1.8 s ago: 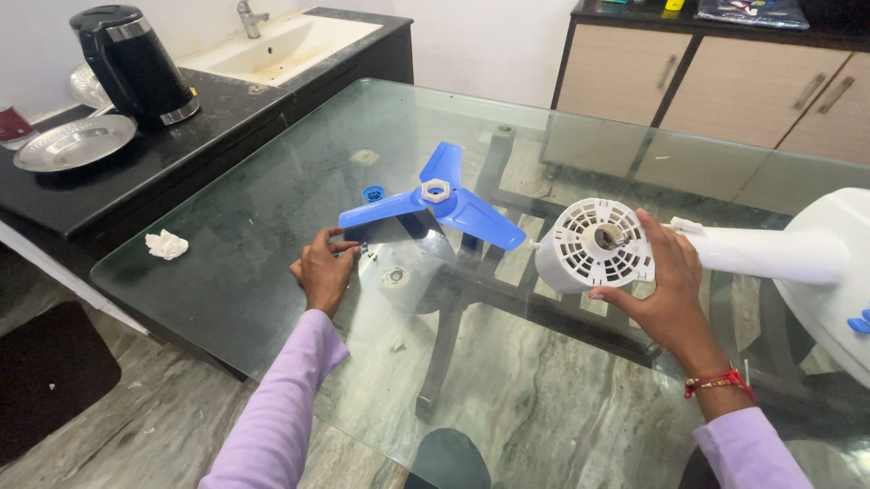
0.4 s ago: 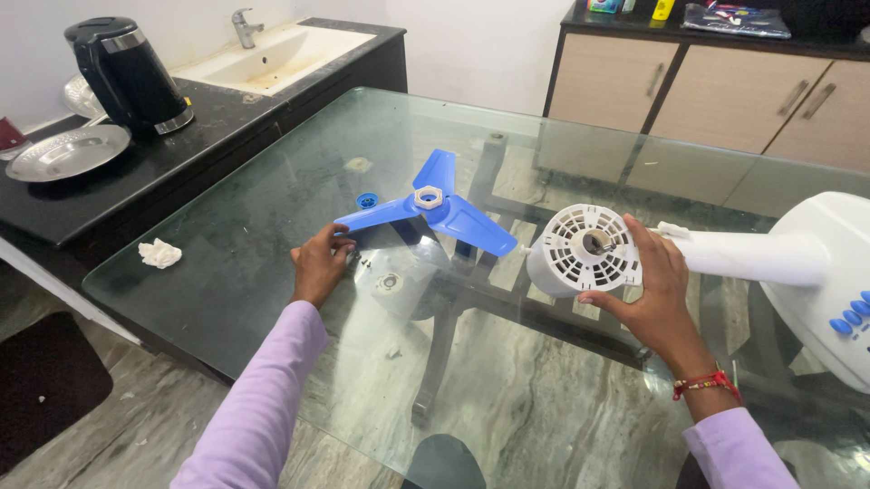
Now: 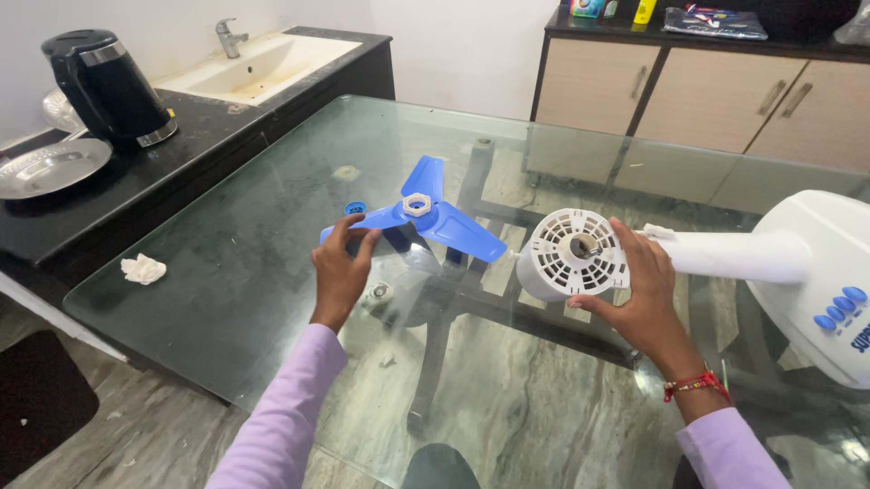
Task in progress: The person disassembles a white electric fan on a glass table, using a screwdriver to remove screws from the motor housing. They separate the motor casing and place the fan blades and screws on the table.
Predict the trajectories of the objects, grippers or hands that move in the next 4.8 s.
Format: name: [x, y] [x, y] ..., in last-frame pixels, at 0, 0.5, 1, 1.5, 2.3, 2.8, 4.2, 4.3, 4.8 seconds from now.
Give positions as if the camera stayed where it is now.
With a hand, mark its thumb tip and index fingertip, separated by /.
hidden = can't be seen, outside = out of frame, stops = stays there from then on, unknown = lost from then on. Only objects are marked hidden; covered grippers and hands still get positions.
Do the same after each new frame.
white fan body with motor and stand: [710, 255] [726, 254] [729, 250] [728, 251] [724, 253] [719, 248] [712, 241] [713, 241] [713, 254]
green-handled screwdriver: hidden hidden hidden hidden [736, 401] [730, 407] hidden hidden [803, 418]
left hand: [376, 232]/[363, 217] [569, 287]/[535, 198] [592, 323]/[557, 215] [594, 331]/[560, 222] [589, 327]/[560, 228] [586, 319]/[557, 222] [579, 313]/[548, 211] [578, 315]/[548, 213] [557, 311]/[561, 234]
right hand: [569, 310]/[614, 224] [575, 313]/[624, 225] [590, 315]/[628, 233] [609, 318]/[624, 236] [692, 304]/[694, 227] [724, 384]/[764, 396] [708, 324]/[744, 302] [676, 314]/[719, 271] [652, 305]/[673, 250]

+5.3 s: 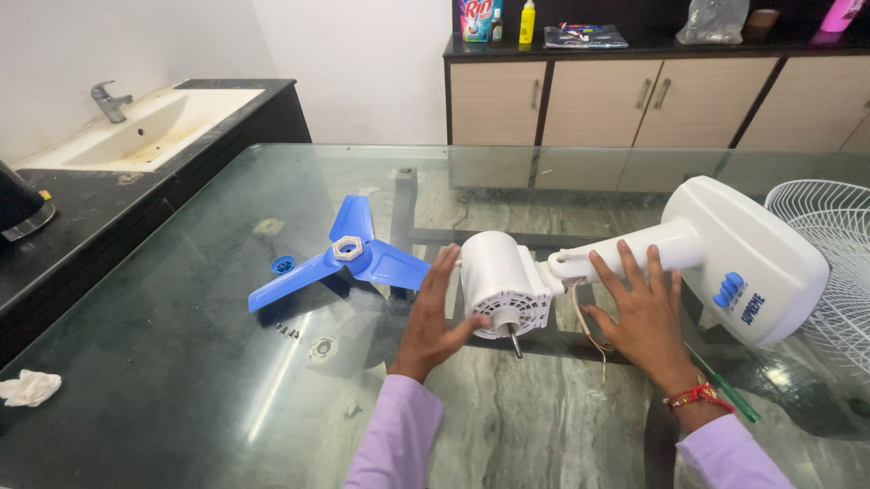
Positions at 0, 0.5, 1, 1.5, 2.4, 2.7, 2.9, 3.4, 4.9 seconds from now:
white fan body with motor and stand: [629, 251] [628, 250] [633, 253] [632, 249] [605, 239] [597, 234] [590, 232] [577, 226] [579, 225]
white wire fan grille: [840, 272] [840, 272] [840, 272] [840, 272] [840, 272] [840, 272] [840, 272] [840, 272] outside
left hand: [494, 318]/[451, 246] [456, 281]/[429, 248] [491, 293]/[456, 252] [491, 293]/[456, 252] [472, 288]/[449, 278] [461, 277]/[446, 285] [461, 276]/[447, 288] [456, 273]/[441, 296] [524, 352]/[492, 264]
right hand: [587, 310]/[592, 255] [591, 294]/[606, 255] [578, 316]/[591, 263] [582, 317]/[584, 270] [584, 296]/[580, 265] [580, 293]/[575, 263] [575, 290]/[572, 260] [572, 277]/[563, 254] [766, 337]/[770, 316]

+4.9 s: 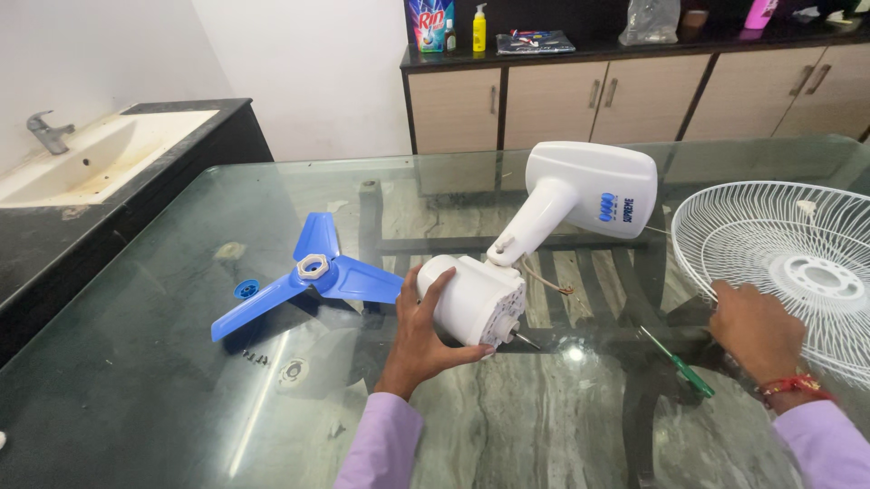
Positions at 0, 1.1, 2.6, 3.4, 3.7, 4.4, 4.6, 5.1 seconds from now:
white fan body with motor and stand: [531, 225] [496, 212] [501, 222] [547, 218] [562, 220] [562, 222] [567, 221] [575, 231]
white wire fan grille: [803, 276] [828, 306] [794, 293] [794, 293] [794, 293] [823, 303] [840, 307] [856, 294]
left hand: [489, 356]/[450, 271] [521, 323]/[457, 262] [466, 297]/[438, 268] [489, 312]/[446, 263] [468, 299]/[437, 265] [500, 321]/[455, 261] [499, 322]/[460, 261] [474, 325]/[449, 258]
right hand: [717, 317]/[719, 296] [712, 346]/[718, 333] [551, 320]/[557, 284] [521, 341]/[536, 298] [527, 341]/[521, 294] [719, 347]/[743, 305] [733, 347]/[747, 337] [756, 326]/[769, 320]

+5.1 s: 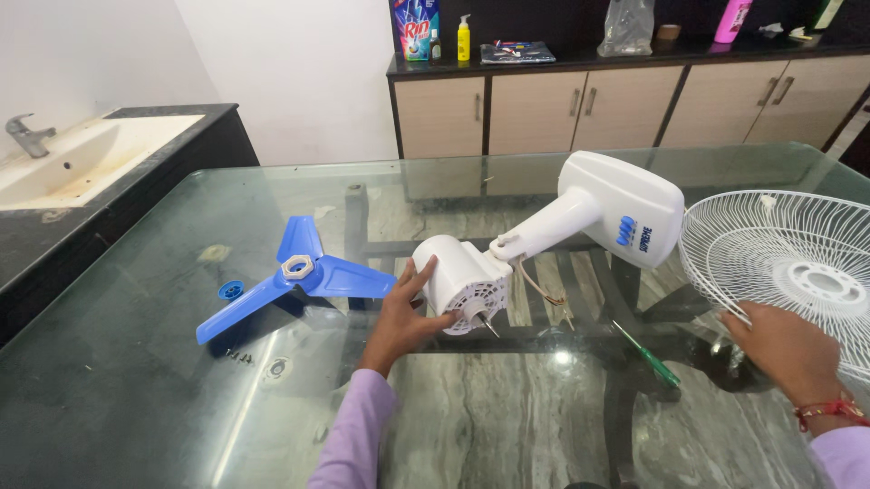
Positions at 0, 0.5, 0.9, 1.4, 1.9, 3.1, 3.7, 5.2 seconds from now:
white fan body with motor and stand: [553, 227] [564, 239] [562, 236] [564, 235] [561, 234] [581, 263] stops
green-handled screwdriver: [650, 356] [650, 356] [650, 356] [650, 356] [633, 324] [588, 297] [567, 291] [532, 325]
white wire fan grille: [805, 280] [776, 270] stops
left hand: [458, 318]/[434, 254] [434, 314]/[417, 260] [438, 306]/[419, 264] [442, 297]/[414, 255] [465, 306]/[429, 244] [460, 307]/[459, 255] [460, 298]/[430, 254] [454, 304]/[450, 274]
right hand: [724, 317]/[736, 312] [732, 289]/[756, 271] [659, 266]/[699, 221] [641, 306]/[666, 270] [635, 328]/[645, 323] [572, 285]/[565, 277] [564, 289]/[549, 257] [536, 322]/[510, 284]

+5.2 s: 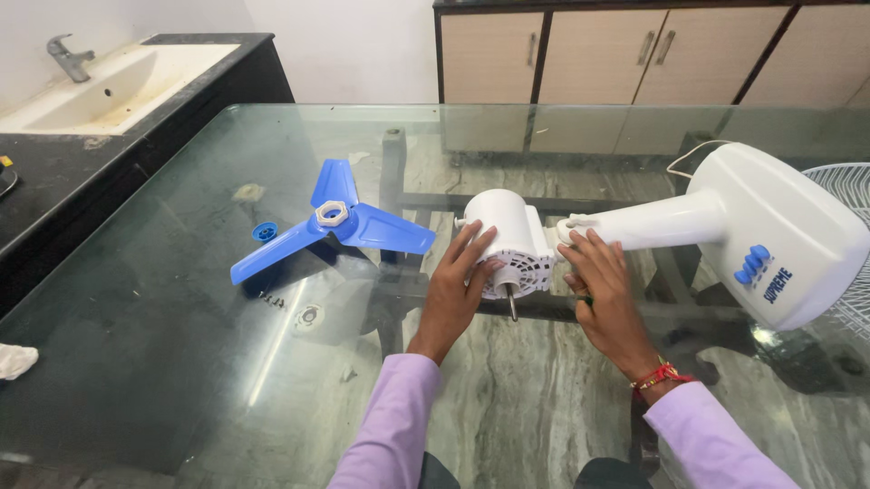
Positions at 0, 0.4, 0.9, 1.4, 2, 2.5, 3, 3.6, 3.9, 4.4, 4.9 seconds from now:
green-handled screwdriver: [582, 292] [594, 298] [577, 280] [574, 255] [563, 248] [552, 261] [534, 264] [531, 252] [528, 257] [545, 265] [548, 267]
right hand: [584, 289]/[560, 247] [588, 286]/[568, 255] [558, 275]/[550, 258] [550, 241]/[544, 235] [551, 252]/[559, 246] [541, 269]/[543, 257] [531, 272]/[536, 264] [544, 260]/[541, 252] [545, 262]/[538, 255] [536, 269]/[539, 262] [537, 272]/[543, 263]

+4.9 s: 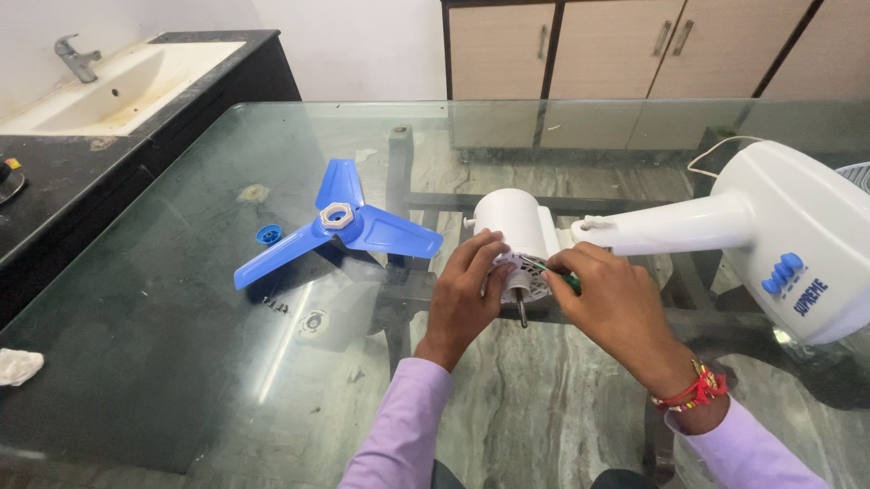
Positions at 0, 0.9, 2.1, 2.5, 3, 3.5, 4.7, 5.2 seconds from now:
white fan body with motor and stand: [666, 228] [667, 228] [700, 225] [699, 219] [705, 218] [700, 221] [694, 226] [696, 227]
green-handled screwdriver: [560, 274] [567, 274] [587, 263] [581, 258] [580, 256] [572, 256] [578, 253] hidden
small metal screw: hidden [414, 242] [459, 243] hidden hidden hidden [251, 306] [258, 305]
left hand: [507, 265]/[505, 247] [422, 235]/[420, 231] [458, 255]/[458, 243] [454, 236]/[459, 228] [457, 235]/[457, 238] [398, 271]/[407, 256] [245, 306]/[224, 296] [251, 302]/[237, 294]
right hand: [548, 279]/[554, 269] [554, 276]/[562, 269] [586, 266]/[570, 222] [578, 263]/[565, 220] [580, 263]/[565, 218] stops

